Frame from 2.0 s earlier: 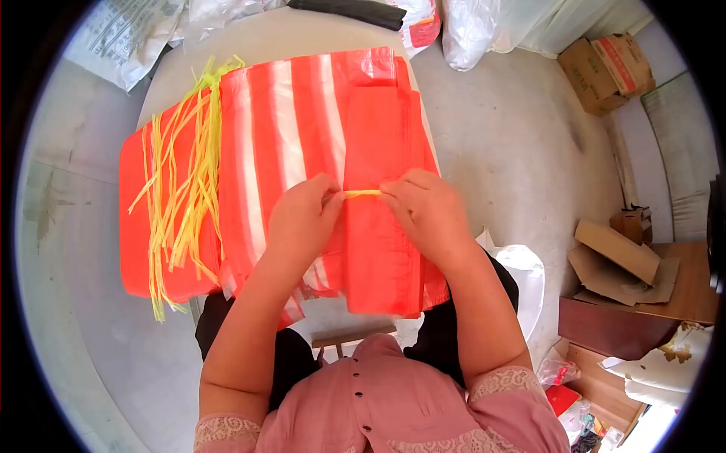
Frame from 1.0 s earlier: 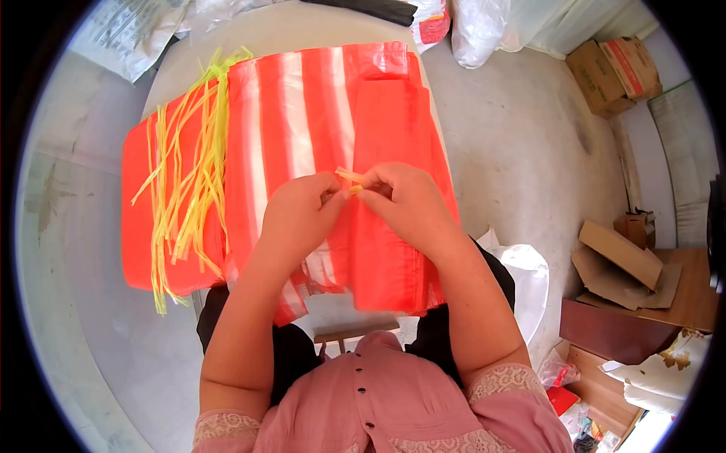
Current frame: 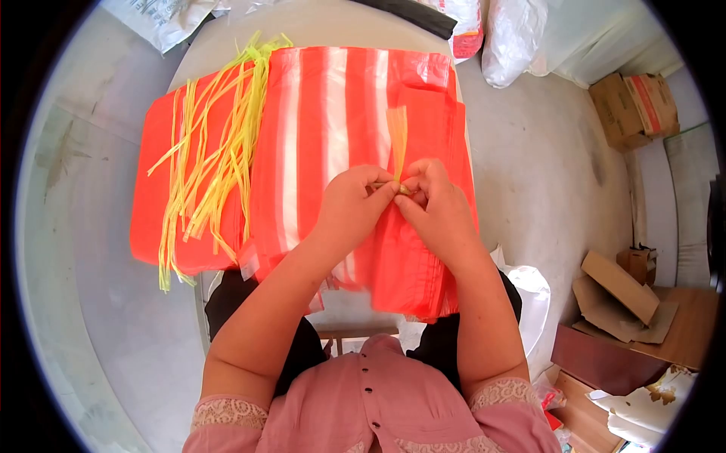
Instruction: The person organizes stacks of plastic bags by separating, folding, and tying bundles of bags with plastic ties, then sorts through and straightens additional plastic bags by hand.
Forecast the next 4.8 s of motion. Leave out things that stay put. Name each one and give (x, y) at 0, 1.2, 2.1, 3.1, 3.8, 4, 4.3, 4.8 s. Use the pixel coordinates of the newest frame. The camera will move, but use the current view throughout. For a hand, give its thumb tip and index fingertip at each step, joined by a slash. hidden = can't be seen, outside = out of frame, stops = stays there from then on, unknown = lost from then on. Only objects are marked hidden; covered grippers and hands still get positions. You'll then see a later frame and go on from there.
folded bundle of red plastic bags: (413, 198) (411, 201) (412, 202) (423, 206) (415, 221) (422, 220) (438, 201) (427, 212)
single yellow plastic tie: (400, 183) (397, 186) (396, 191) (408, 194) (414, 208) (418, 207) (431, 198) (422, 202)
left hand: (390, 185)/(388, 185) (385, 185)/(385, 186) (378, 180)/(367, 180) (392, 220)/(388, 206) (388, 215)/(411, 216) (397, 214)/(417, 217) (419, 250)/(413, 225) (418, 261)/(412, 233)
right hand: (404, 193)/(406, 185) (405, 195)/(400, 181) (413, 201)/(412, 196) (451, 193)/(469, 158) (458, 193)/(469, 163) (454, 198)/(467, 165) (465, 188)/(487, 153) (450, 195)/(459, 159)

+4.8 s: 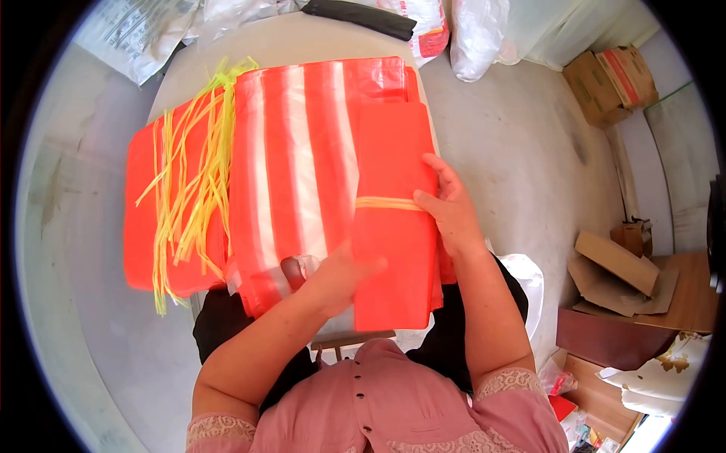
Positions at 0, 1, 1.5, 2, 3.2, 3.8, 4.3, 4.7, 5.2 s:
folded bundle of red plastic bags: (394, 212) (383, 225) (332, 231) (349, 222) (357, 209) (354, 209) stops
single yellow plastic tie: (388, 203) (379, 220) (324, 233) (347, 214) (352, 207) (350, 207) stops
bunch of yellow plastic ties: (196, 177) (196, 177) (196, 177) (196, 177) (201, 169) (184, 178) (180, 177) (186, 167) (183, 173)
left hand: (388, 260)/(383, 234) (374, 288)/(374, 253) (331, 298)/(327, 253) (206, 214)/(190, 200) (201, 201)/(195, 202) (177, 229)/(162, 225) (174, 231)/(146, 191) (177, 229)/(153, 181) (174, 231)/(158, 226)
right hand: (415, 193)/(421, 156) (418, 191)/(426, 150) (392, 188)/(409, 136) (393, 176)/(406, 126) (393, 174)/(402, 133) (392, 174)/(399, 134) (392, 175)/(398, 135) (385, 175)/(392, 134) (384, 175)/(391, 134)

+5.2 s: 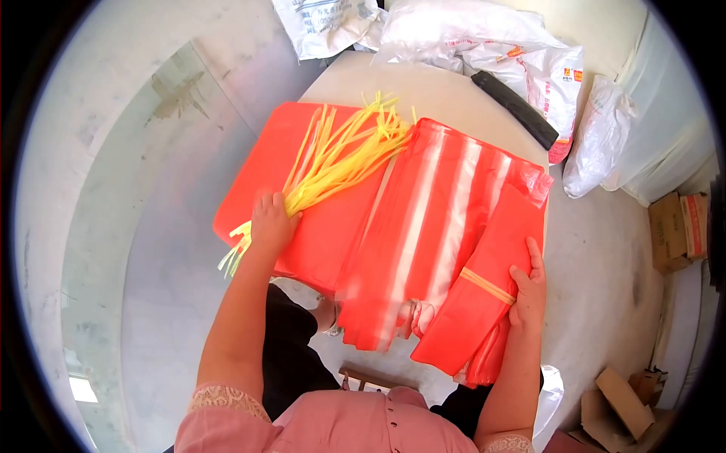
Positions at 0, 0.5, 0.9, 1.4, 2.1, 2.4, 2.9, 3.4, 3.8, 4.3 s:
folded bundle of red plastic bags: (485, 289) (476, 297) (370, 244) (287, 203) (270, 206) stops
single yellow plastic tie: (487, 287) (471, 300) (359, 258) (280, 199) (269, 203) (252, 205) (267, 202) stops
stack of red and white striped plastic bags: (437, 226) (437, 226) (437, 226) (437, 226) (437, 226) (437, 226) (437, 226) (437, 226) (437, 226) (445, 248)
left hand: (295, 214)/(282, 201) (311, 211)/(294, 176) (352, 275)/(365, 220) (270, 207)/(261, 182) (272, 206)/(257, 178) (305, 227)/(298, 189) (333, 231)/(337, 187) (367, 258)/(396, 239) (369, 273)/(398, 248) (376, 292)/(400, 287)
right hand: (513, 268)/(526, 238) (507, 278)/(524, 238) (409, 226)/(426, 175) (298, 198)/(323, 143) (523, 335)/(544, 302) (533, 376)/(553, 357) (554, 392)/(566, 381) (559, 409)/(565, 401) (559, 407)/(565, 398) (557, 401)/(563, 392)

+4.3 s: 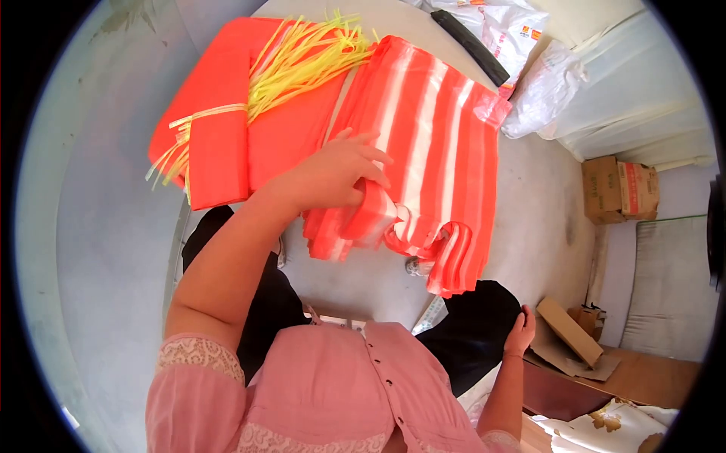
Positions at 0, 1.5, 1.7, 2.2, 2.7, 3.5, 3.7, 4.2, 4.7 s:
left hand: (353, 194)/(378, 187) (350, 207)/(382, 187) (350, 211)/(377, 194) (366, 188)/(352, 192) (370, 193)/(345, 194) (356, 203)/(367, 196) (343, 163)/(351, 161) (334, 161)/(340, 159) (340, 175)/(342, 176)
right hand: (521, 314)/(525, 306) (405, 219)/(408, 197) (399, 225)/(409, 201) (381, 243)/(395, 213) (367, 207)/(414, 166) (385, 220)/(400, 176) (380, 234)/(378, 202) (369, 212)/(369, 194) (371, 213)/(371, 193)

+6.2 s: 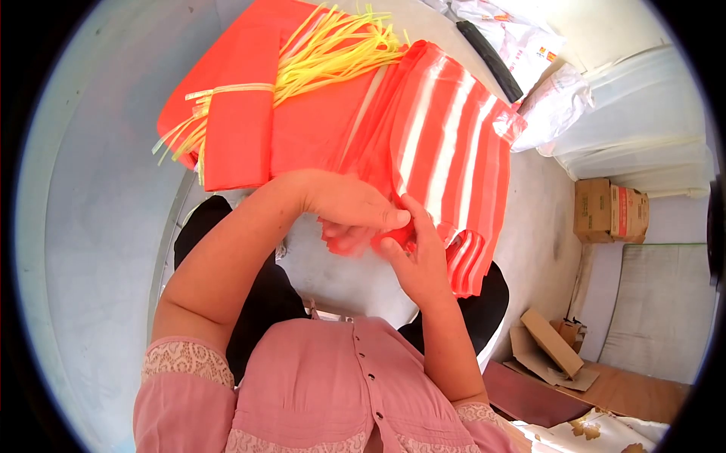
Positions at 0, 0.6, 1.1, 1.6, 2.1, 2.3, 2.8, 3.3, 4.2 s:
left hand: (408, 220)/(362, 242) (388, 226)/(390, 223) (364, 160)/(364, 161) (373, 163)/(356, 182) (378, 170)/(343, 196) (376, 161)/(344, 190) (383, 194)/(351, 214) (377, 236)/(348, 239) (373, 305)/(372, 280)
right hand: (377, 237)/(405, 200) (395, 233)/(402, 225) (410, 227)/(411, 219) (409, 229)/(409, 223) (407, 233)/(408, 225) (407, 234)/(408, 226) (387, 245)/(389, 227) (396, 233)/(404, 208) (388, 246)/(395, 214)

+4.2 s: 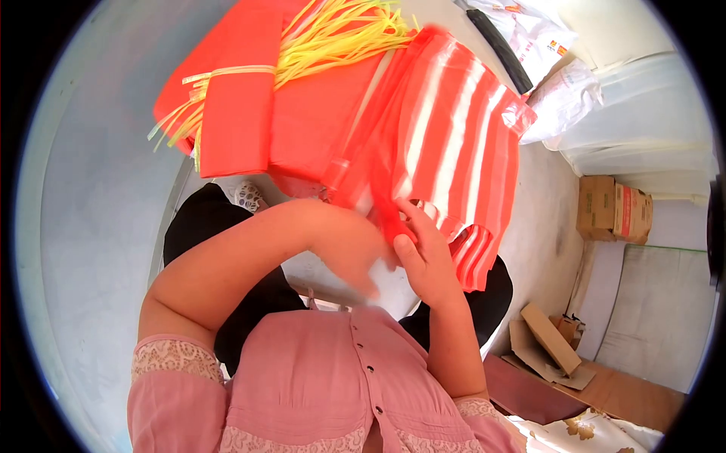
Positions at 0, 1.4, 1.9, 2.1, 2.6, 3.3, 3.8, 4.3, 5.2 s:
stack of red and white striped plastic bags: (445, 147) (429, 152) (430, 152) (432, 151) (436, 144) (434, 140) (428, 146) (423, 149) (423, 149)
left hand: (374, 299)/(374, 273) (400, 124)/(412, 90) (402, 130)/(412, 99) (405, 129)/(416, 99) (437, 205)/(452, 160) (438, 206)/(452, 162) (438, 205)/(454, 164) (436, 205)/(455, 164) (421, 203)/(453, 157)
right hand: (391, 237)/(400, 204) (485, 225)/(500, 206) (484, 220)/(497, 201) (486, 222)/(502, 203) (469, 185)/(476, 158) (424, 74)/(434, 47) (431, 55)/(444, 36) (491, 110)/(503, 89) (499, 179)/(516, 155)

